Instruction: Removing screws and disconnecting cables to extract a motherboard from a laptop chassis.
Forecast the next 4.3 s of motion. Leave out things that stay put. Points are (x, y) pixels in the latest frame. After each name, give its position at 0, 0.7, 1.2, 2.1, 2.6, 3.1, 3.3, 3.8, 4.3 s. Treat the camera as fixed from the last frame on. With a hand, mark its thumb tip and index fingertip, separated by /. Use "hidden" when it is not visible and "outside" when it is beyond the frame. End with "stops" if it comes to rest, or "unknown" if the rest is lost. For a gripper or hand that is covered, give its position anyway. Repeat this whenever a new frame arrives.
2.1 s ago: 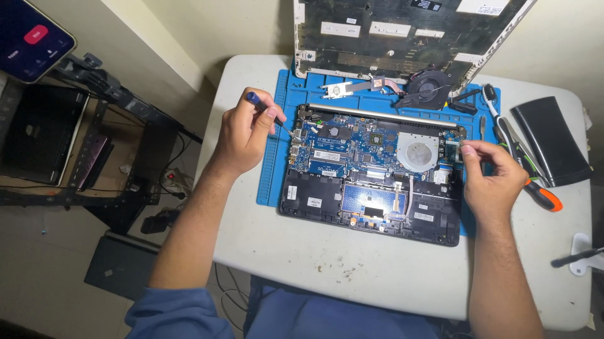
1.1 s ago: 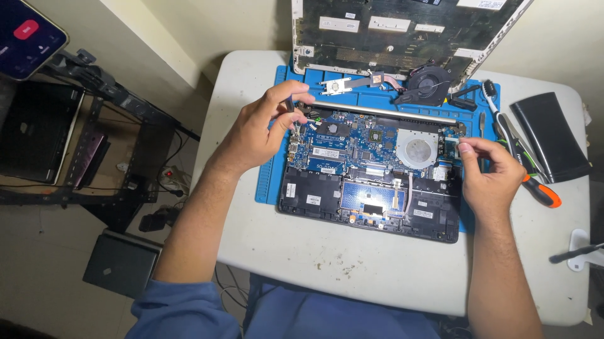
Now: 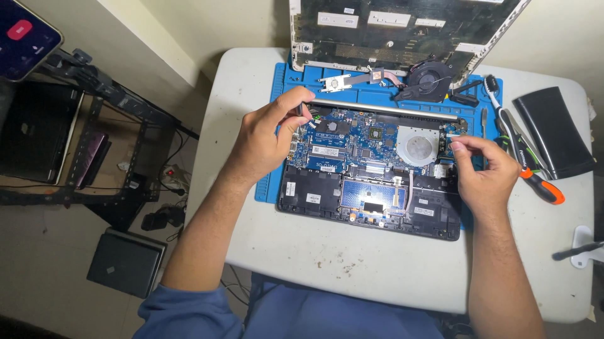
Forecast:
blue-capped precision screwdriver: (301, 110) (288, 106) (288, 105) (288, 101) (291, 104) (296, 106) (295, 105) (301, 109) (298, 111)
left hand: (302, 116)/(310, 97) (290, 110)/(293, 85) (286, 106)/(295, 79) (290, 103)/(294, 75) (300, 109)/(294, 76) (295, 106)/(301, 75) (297, 106)/(299, 75) (301, 114)/(312, 91) (306, 116)/(308, 88)
right hand: (458, 142)/(455, 138) (459, 141)/(458, 138) (461, 142)/(457, 139) (426, 159)/(428, 156) (418, 167)/(421, 163) (410, 198)/(411, 194) (414, 215)/(413, 189) (421, 176)/(429, 161) (423, 171)/(430, 160)

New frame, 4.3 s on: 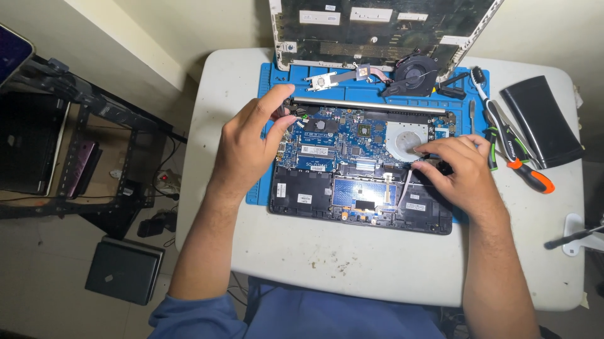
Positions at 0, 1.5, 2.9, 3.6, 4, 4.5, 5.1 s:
blue-capped precision screwdriver: (281, 113) (318, 143) (298, 145) (317, 150) hidden hidden hidden
left hand: (291, 117)/(290, 89) (322, 138)/(286, 119) (303, 140)/(291, 115) (327, 155)/(329, 132) (351, 156)/(367, 143) (353, 151)/(352, 130) (349, 151)/(343, 129)
right hand: (413, 167)/(419, 155) (375, 163)/(377, 158) (377, 167)/(375, 158) (377, 169)/(375, 159) (384, 165)/(382, 154) (392, 158)/(392, 152) (414, 149)/(415, 140)

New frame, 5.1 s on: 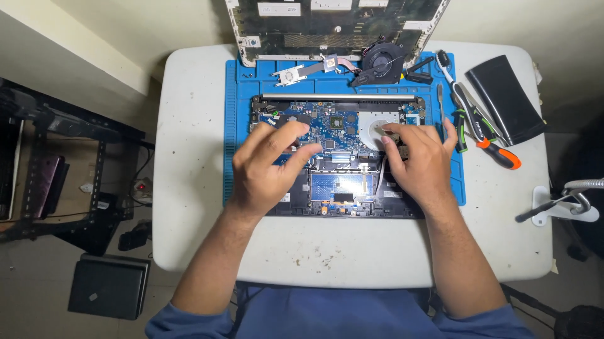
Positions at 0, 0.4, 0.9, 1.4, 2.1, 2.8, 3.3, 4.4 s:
blue-capped precision screwdriver: hidden hidden hidden hidden hidden (281, 138) (288, 129) (300, 137)
left hand: (317, 147)/(308, 125) (316, 146)/(315, 126) (320, 146)/(318, 123) (321, 150)/(323, 128) (320, 154)/(318, 127) (291, 131)/(269, 99) (269, 112)/(245, 101) (301, 128)/(270, 113)
right hand: (386, 138)/(385, 129) (417, 124)/(414, 121) (425, 122)/(428, 119) (418, 124)/(420, 120) (416, 124)/(418, 121) (412, 124)/(412, 120) (353, 158)/(359, 143) (350, 157)/(349, 153)

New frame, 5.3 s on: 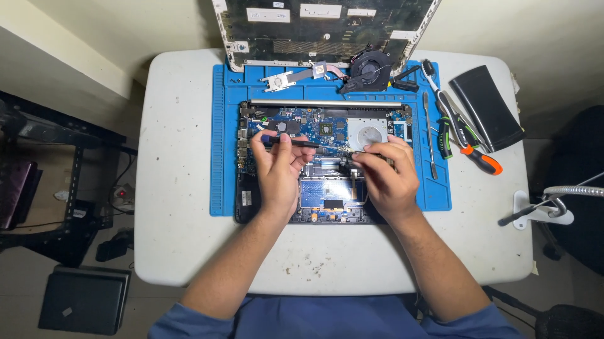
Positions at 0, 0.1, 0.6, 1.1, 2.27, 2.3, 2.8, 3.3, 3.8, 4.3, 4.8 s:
blue-capped precision screwdriver: (302, 144) (302, 145) (305, 148) (291, 142) (372, 133) (373, 133) (392, 129) (429, 129) (418, 123) (422, 125) (425, 124)
left hand: (280, 138)/(274, 134) (283, 139)/(276, 136) (288, 142)/(278, 137) (267, 136)/(257, 131) (364, 124)/(371, 105) (364, 124)/(371, 105) (393, 126)/(409, 101) (429, 129)/(467, 105) (426, 128)/(450, 100) (426, 130)/(453, 105) (419, 127)/(457, 103)
right hand: (355, 156)/(356, 157) (354, 156)/(354, 158) (352, 156)/(353, 155) (383, 147)/(388, 137) (376, 174)/(385, 143) (376, 174)/(385, 143) (374, 175)/(385, 144) (383, 171)/(392, 145) (393, 170)/(392, 149) stops

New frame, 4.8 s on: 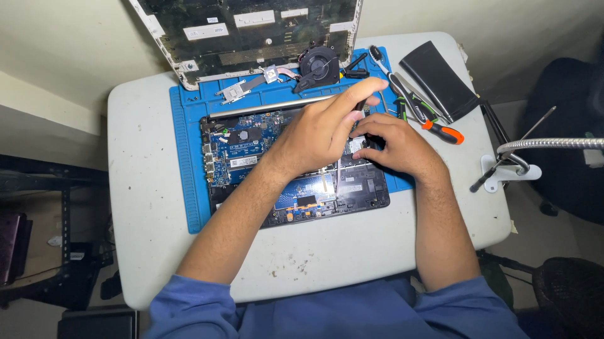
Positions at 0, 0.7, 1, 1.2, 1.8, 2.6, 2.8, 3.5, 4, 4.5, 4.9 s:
blue-capped precision screwdriver: (359, 108) (352, 108) (349, 108) (347, 108) (340, 107) (262, 122) (266, 124) (271, 117) (291, 128) (299, 135) (300, 134)
left hand: (355, 111)/(381, 82) (366, 113)/(373, 80) (365, 114)/(385, 83) (371, 116)/(380, 86) (358, 111)/(356, 79) (232, 108)/(214, 103) (236, 112)/(219, 107) (245, 112)/(230, 103) (268, 124)/(257, 117) (282, 130)/(270, 124) (283, 130)/(274, 122)
right hand: (355, 157)/(351, 136) (350, 156)/(347, 139) (351, 156)/(350, 141) (351, 155)/(351, 142) (352, 156)/(347, 139) (326, 141)/(333, 129) (332, 133)/(333, 133) (353, 119)/(356, 120) (336, 134)/(339, 137) (331, 133)/(334, 133) (329, 133)/(334, 131)

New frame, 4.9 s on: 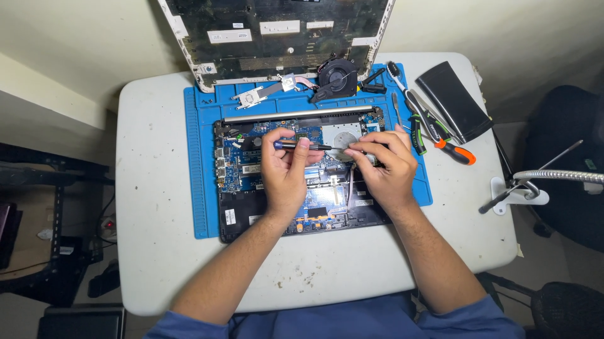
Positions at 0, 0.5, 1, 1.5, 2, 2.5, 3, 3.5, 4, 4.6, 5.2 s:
blue-capped precision screwdriver: (318, 147) (314, 146) (263, 123) (263, 128) (356, 134) (349, 130) (376, 127) (377, 127) (405, 132) (415, 134) hidden
left hand: (302, 142)/(292, 133) (297, 140)/(287, 131) (231, 117)/(222, 112) (224, 117)/(218, 112) (347, 122)/(337, 96) (338, 116)/(331, 94) (376, 121)/(378, 98) (377, 121)/(382, 97) (413, 134)/(433, 108) (414, 136)/(443, 116) (425, 145)/(439, 114)
right hand: (347, 148)/(353, 146) (347, 150)/(352, 146) (395, 126)/(389, 120) (380, 166)/(382, 158) (380, 163)/(381, 161) (380, 158)/(382, 161) (385, 161)/(384, 156) (381, 163)/(379, 157) (384, 164)/(381, 158) stops

